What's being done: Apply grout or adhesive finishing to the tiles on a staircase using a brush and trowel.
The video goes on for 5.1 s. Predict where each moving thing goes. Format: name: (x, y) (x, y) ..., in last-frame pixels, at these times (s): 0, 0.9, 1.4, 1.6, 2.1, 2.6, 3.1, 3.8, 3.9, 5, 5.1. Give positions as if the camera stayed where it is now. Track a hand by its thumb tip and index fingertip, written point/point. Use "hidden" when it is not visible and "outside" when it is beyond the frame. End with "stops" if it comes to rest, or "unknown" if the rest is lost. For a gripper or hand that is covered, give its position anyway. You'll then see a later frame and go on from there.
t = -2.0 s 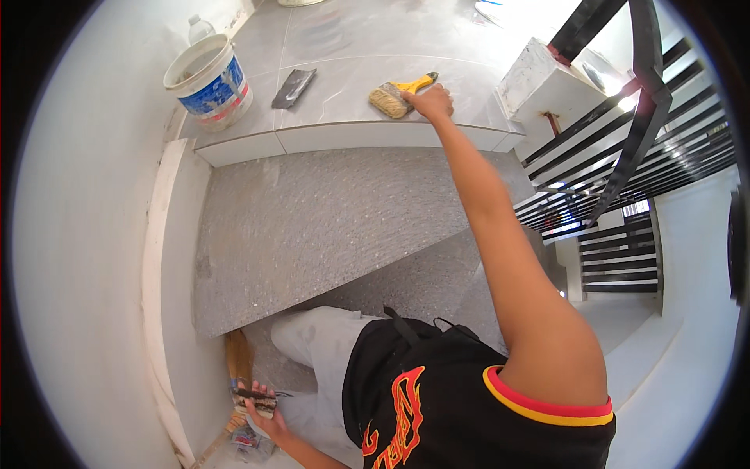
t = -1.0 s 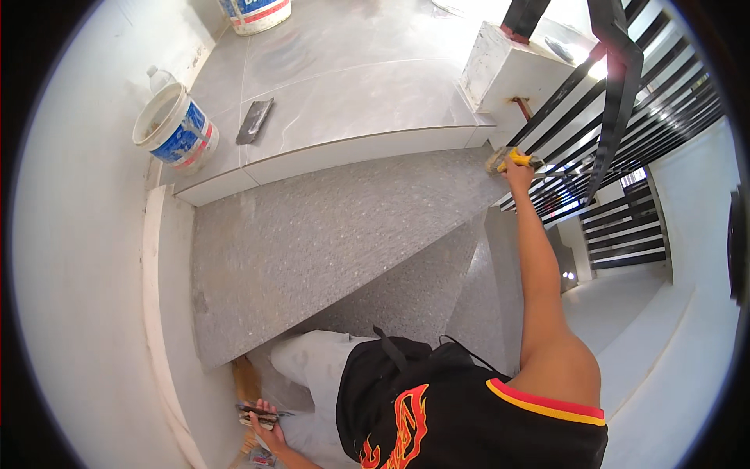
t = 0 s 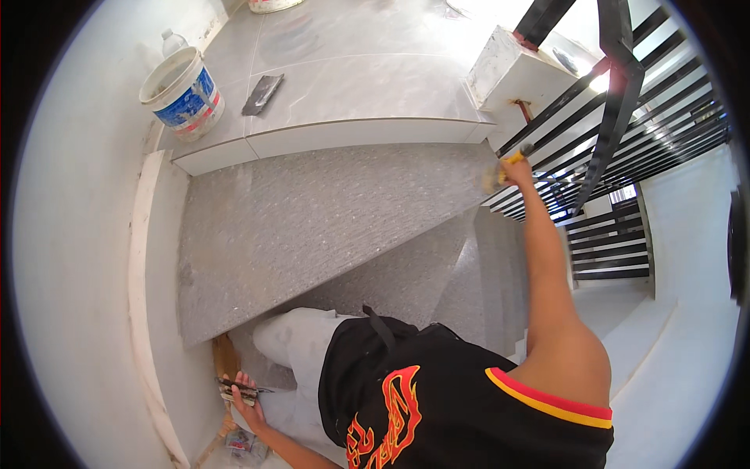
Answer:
yellow-handled paintbrush: (504, 171) (417, 102) (401, 125) (429, 157) (365, 218) (290, 167) (365, 102) stops
wide metal scraper with wooden grip: (240, 392) (238, 393) (240, 390) (242, 390) (239, 390) (241, 394) (281, 312) (363, 264) (364, 264) (359, 260) (354, 255)
left hand: (231, 386)/(225, 373) (235, 386)/(225, 377) (239, 384)/(227, 376) (241, 383)/(230, 376) (246, 383)/(231, 375) (239, 392)/(228, 381) (261, 319)/(264, 312) (253, 363)/(253, 359) (255, 356)/(255, 351) (260, 349)/(261, 345) (260, 349)/(261, 345)
right hand: (504, 159)/(510, 155) (418, 106)/(423, 97) (397, 124)/(403, 118) (426, 151)/(427, 142) (358, 231)/(364, 226) (284, 161)/(293, 162) (333, 193)/(331, 183) (378, 262)/(359, 254) (377, 263)/(359, 254) (369, 258)/(353, 249) (367, 253)/(351, 245)

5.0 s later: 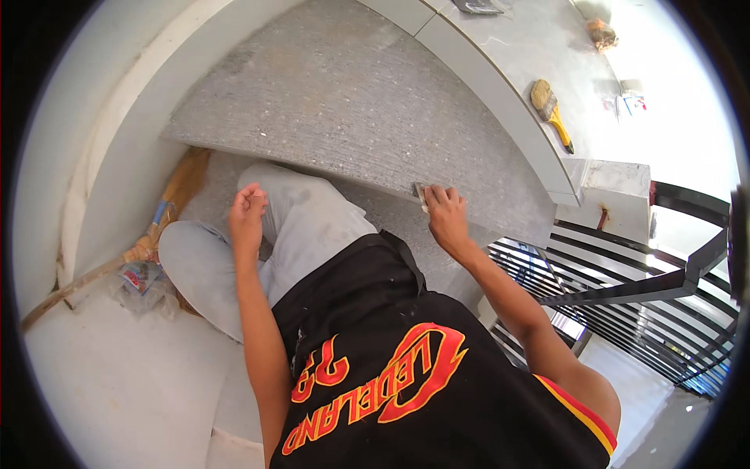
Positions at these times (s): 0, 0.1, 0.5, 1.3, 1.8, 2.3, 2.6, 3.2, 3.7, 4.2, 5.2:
wide metal scraper with wooden grip: (422, 197) (422, 189) (424, 189) (437, 156) (435, 159) (436, 155) (428, 161) (383, 153) (386, 152) (385, 158) (373, 200)
left hand: (258, 188)/(258, 185) (258, 187)/(258, 184) (260, 188)/(260, 185) (265, 188)/(263, 184) (266, 192)/(263, 188) (273, 194)/(268, 187) (275, 195)/(268, 187) (272, 210)/(264, 199) (134, 242)/(117, 210) (177, 307)/(156, 281) (365, 179)/(373, 193)
right hand: (431, 203)/(427, 184) (433, 199)/(429, 180) (435, 199)/(426, 181) (438, 153)/(446, 150) (435, 155)/(440, 148) (433, 153)/(436, 146) (426, 157)/(438, 152) (374, 149)/(389, 139) (379, 147)/(398, 140) (377, 152)/(398, 142) (383, 200)/(369, 183)

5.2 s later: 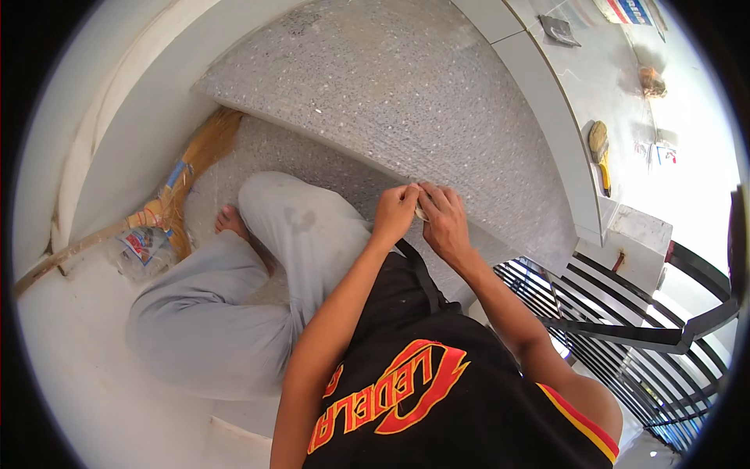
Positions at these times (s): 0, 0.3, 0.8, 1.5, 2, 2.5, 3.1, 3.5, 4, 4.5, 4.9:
wide metal scraper with wooden grip: (420, 205) (413, 203) (417, 202) (421, 198) (427, 193) (435, 196) (413, 199) (403, 193) (448, 145) (425, 140) (422, 145)
left hand: (416, 181)/(418, 196) (408, 180)/(407, 195) (409, 179)/(409, 194) (416, 174)/(413, 191) (425, 170)/(421, 189) (432, 174)/(429, 190) (407, 182)/(408, 199) (399, 179)/(402, 195) (390, 148)/(399, 161) (130, 61)/(159, 50) (152, 109)/(156, 90)
right hand: (430, 207)/(421, 187) (424, 207)/(413, 186) (424, 206)/(414, 185) (430, 200)/(420, 178) (437, 199)/(433, 175) (437, 197)/(440, 174) (413, 205)/(413, 180) (406, 199)/(406, 175) (449, 147)/(455, 146) (423, 142)/(437, 135) (421, 141)/(434, 137)

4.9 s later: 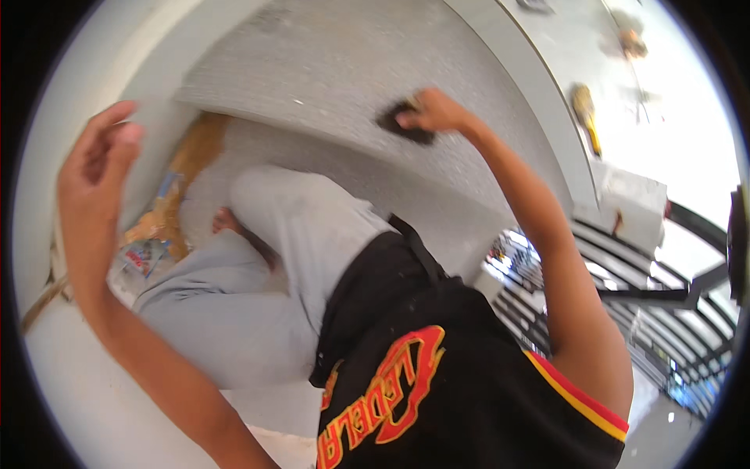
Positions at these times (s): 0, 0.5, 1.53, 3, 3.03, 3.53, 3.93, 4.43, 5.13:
wide metal scraper with wooden grip: (407, 122) (406, 108) (367, 143) (413, 85) (418, 78) (342, 100) (219, 111) (186, 116) (137, 138)
left hand: (135, 119)/(137, 101) (121, 144)/(114, 119) (227, 154)/(212, 124) (221, 171)/(207, 138) (221, 172)/(207, 138) (301, 148)/(276, 143) (200, 90)/(200, 101) (158, 94)/(167, 105) (104, 120)/(122, 121)
right hand: (405, 118)/(418, 113) (397, 112)/(418, 106) (384, 151)/(382, 143) (410, 82)/(418, 81) (415, 72)/(425, 73) (347, 100)/(360, 109) (428, 97)/(395, 79) (424, 95)/(418, 105) (579, 93)/(581, 110)

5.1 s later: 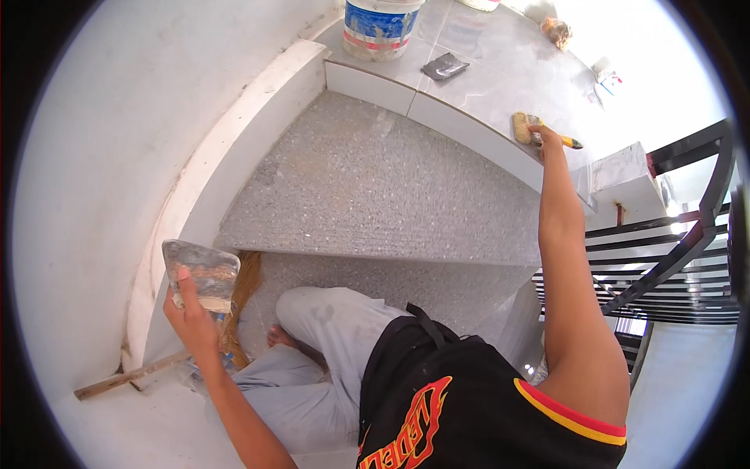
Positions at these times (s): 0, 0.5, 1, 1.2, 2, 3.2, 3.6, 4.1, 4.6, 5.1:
yellow-handled paintbrush: (539, 132) (492, 165) (523, 192) (387, 217) (342, 224) (406, 179) stops
wide metal scraper with wooden grip: (202, 277) (191, 279) (164, 303) (177, 280) (214, 270) (310, 255) (413, 256) (469, 240) (464, 249) (468, 238)
left hand: (179, 265)/(186, 265) (169, 271)/(166, 277) (145, 303)/(146, 308) (157, 273)/(153, 275) (191, 255)/(186, 252) (286, 244)/(294, 244) (364, 255)/(377, 252) (330, 244)/(339, 241) (329, 241)/(337, 239) (324, 238)/(335, 237)
right hand: (529, 121)/(541, 133) (484, 164)/(492, 164) (508, 190)/(517, 194) (393, 216)/(407, 216) (339, 231)/(349, 222) (400, 178)/(422, 174) (417, 262)/(411, 241) (475, 240)/(476, 230) (468, 246)/(472, 237) (471, 237)/(474, 230)

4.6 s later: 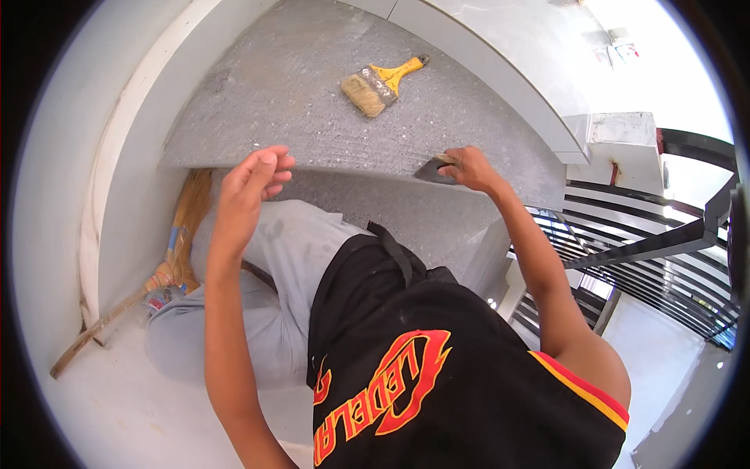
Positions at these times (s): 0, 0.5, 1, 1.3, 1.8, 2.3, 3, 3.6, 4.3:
wide metal scraper with wooden grip: (438, 170) (444, 158) (444, 163) (444, 166) (446, 163) (443, 168) (353, 153) (353, 150) (268, 129)
left hand: (269, 151)/(283, 149) (261, 147)/(279, 146) (255, 146)/(274, 143) (253, 144)/(273, 141) (251, 143)/(272, 140) (240, 140)/(262, 138) (93, 185)/(118, 163) (95, 188)/(118, 170) (50, 253)/(66, 220)
right hand: (443, 168)/(448, 158) (447, 158)/(452, 151) (451, 161)/(457, 156) (450, 167)/(455, 161) (452, 162)/(458, 158) (449, 167)/(456, 160) (353, 148)/(363, 140) (349, 141)/(357, 131) (260, 127)/(268, 118)

